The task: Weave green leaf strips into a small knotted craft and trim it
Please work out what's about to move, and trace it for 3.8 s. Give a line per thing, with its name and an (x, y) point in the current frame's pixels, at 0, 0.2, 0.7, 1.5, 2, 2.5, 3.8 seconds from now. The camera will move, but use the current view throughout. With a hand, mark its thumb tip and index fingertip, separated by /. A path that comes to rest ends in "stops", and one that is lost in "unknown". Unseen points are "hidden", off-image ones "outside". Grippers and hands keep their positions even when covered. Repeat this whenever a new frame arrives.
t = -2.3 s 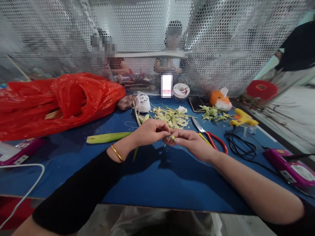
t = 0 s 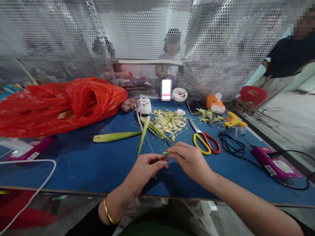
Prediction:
small knotted green leaf craft: (166, 154) (164, 156) (167, 164) (162, 166) (162, 168) (140, 151) (175, 127)
scissors with red and yellow handles: (202, 137) (202, 137) (202, 137) (207, 149) (170, 150) (185, 154) (189, 145)
left hand: (168, 161)/(170, 160) (169, 160)/(170, 164) (167, 161)/(167, 169) (163, 165)/(163, 170) (164, 167)/(163, 172) (142, 148)/(143, 155) (176, 127)/(177, 129)
right hand: (171, 152)/(165, 154) (171, 155)/(167, 157) (181, 154)/(180, 148) (206, 156)/(198, 147) (170, 158)/(166, 156) (185, 162)/(176, 149) (178, 129)/(174, 128)

